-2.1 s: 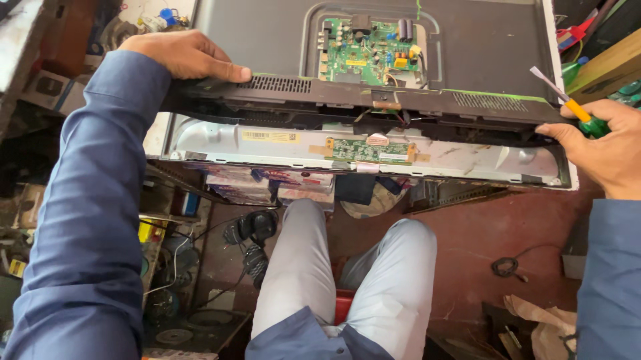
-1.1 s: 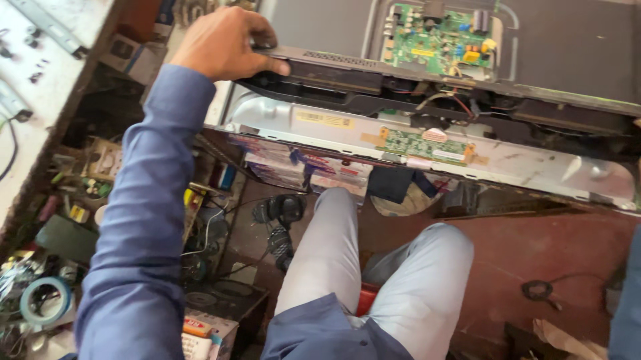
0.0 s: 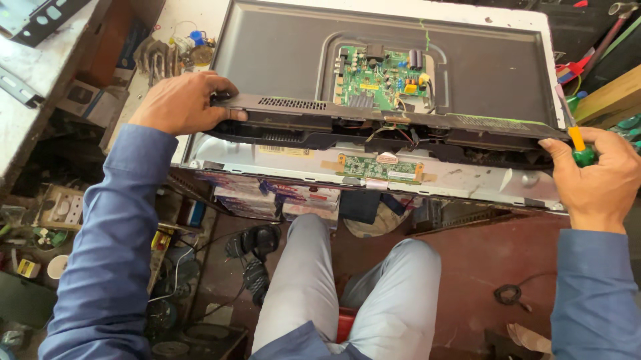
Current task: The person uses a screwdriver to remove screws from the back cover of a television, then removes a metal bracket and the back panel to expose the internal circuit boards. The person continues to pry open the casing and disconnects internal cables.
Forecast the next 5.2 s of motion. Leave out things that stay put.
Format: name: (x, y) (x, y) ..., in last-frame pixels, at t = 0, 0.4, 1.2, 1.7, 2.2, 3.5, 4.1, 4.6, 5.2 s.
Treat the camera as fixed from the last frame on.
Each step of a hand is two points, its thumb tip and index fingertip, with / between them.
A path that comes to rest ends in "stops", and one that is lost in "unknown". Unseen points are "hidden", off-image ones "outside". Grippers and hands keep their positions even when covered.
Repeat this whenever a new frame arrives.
long black plastic TV cover with speaker grilles: (383, 125) (383, 123) (384, 130) (384, 131) (386, 144) (380, 181) (386, 165) (390, 130) (380, 128)
green and yellow handled screwdriver: (579, 144) (573, 152) (582, 176) (603, 180) outside (604, 241) (619, 237) (631, 208) outside
left hand: (245, 118)/(230, 92) (248, 127)/(228, 91) (235, 147)/(211, 101) (213, 119)/(190, 98) (196, 117)/(198, 127) (196, 163)/(191, 145) (186, 138)/(187, 132) (177, 91)/(183, 103) (172, 86)/(185, 102)
right hand: (554, 155)/(578, 148) (546, 155)/(574, 149) (549, 167)/(583, 155) (579, 168)/(606, 157) (630, 173)/(629, 180) (606, 229)/(601, 230) (635, 221)/(625, 218) (636, 183)/outside (621, 185)/(634, 167)

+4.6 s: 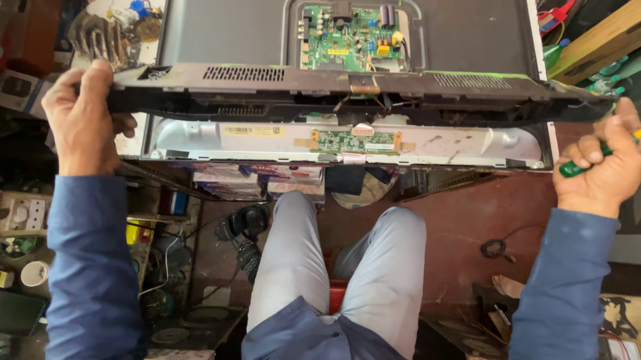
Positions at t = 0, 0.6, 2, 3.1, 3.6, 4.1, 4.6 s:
long black plastic TV cover with speaker grilles: (356, 90) (341, 88) (347, 86) (347, 63) (353, 65) (347, 61) (347, 61)
green and yellow handled screwdriver: (606, 150) (617, 147) (572, 146) (572, 120) (573, 130) (362, 188) (264, 193)
left hand: (98, 63)/(111, 78) (93, 58)/(116, 77) (105, 58)/(110, 70) (117, 49)/(123, 52) (124, 48)/(123, 63) (295, 171)/(290, 159) (255, 182)/(266, 185)
right hand: (611, 123)/(624, 109) (596, 127)/(610, 107) (604, 99)/(613, 100) (607, 77)/(612, 75) (579, 112)/(564, 112) (357, 200)/(357, 174) (315, 201)/(319, 182)

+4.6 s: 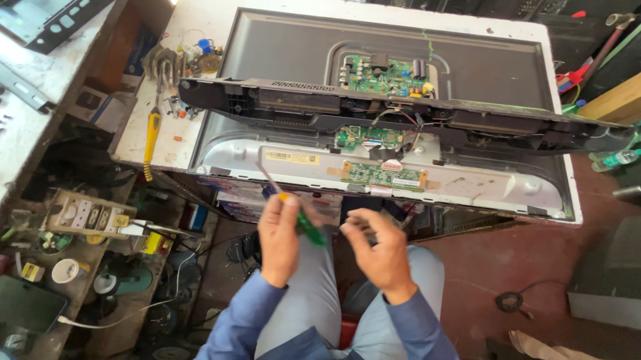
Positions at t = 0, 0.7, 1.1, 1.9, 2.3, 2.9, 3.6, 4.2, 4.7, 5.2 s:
long black plastic TV cover with speaker grilles: (391, 110) (391, 110) (391, 110) (391, 110) (397, 113) (403, 116) stops
green and yellow handled screwdriver: (296, 214) (136, 152) (193, 136) (184, 135) stops
thin internal speaker wires: (413, 125) (413, 125) (413, 125) (422, 126) (428, 126) (432, 130) (433, 134) (435, 132) (438, 131) (434, 134)
left hand: (290, 203)/(299, 206) (144, 158)/(128, 133) (197, 143)/(190, 130) (232, 124)/(231, 113) (380, 132)/(393, 106) (413, 117)/(412, 109) (406, 121)/(413, 109) stops
right hand: (345, 226)/(350, 208) (412, 201)/(412, 197) (423, 219)/(423, 216) (426, 146)/(431, 143) (423, 138)/(424, 140) (427, 141)/(421, 141) (427, 148)/(421, 145) (427, 143)/(425, 143) (429, 144)/(429, 147) (425, 143)/(424, 142)

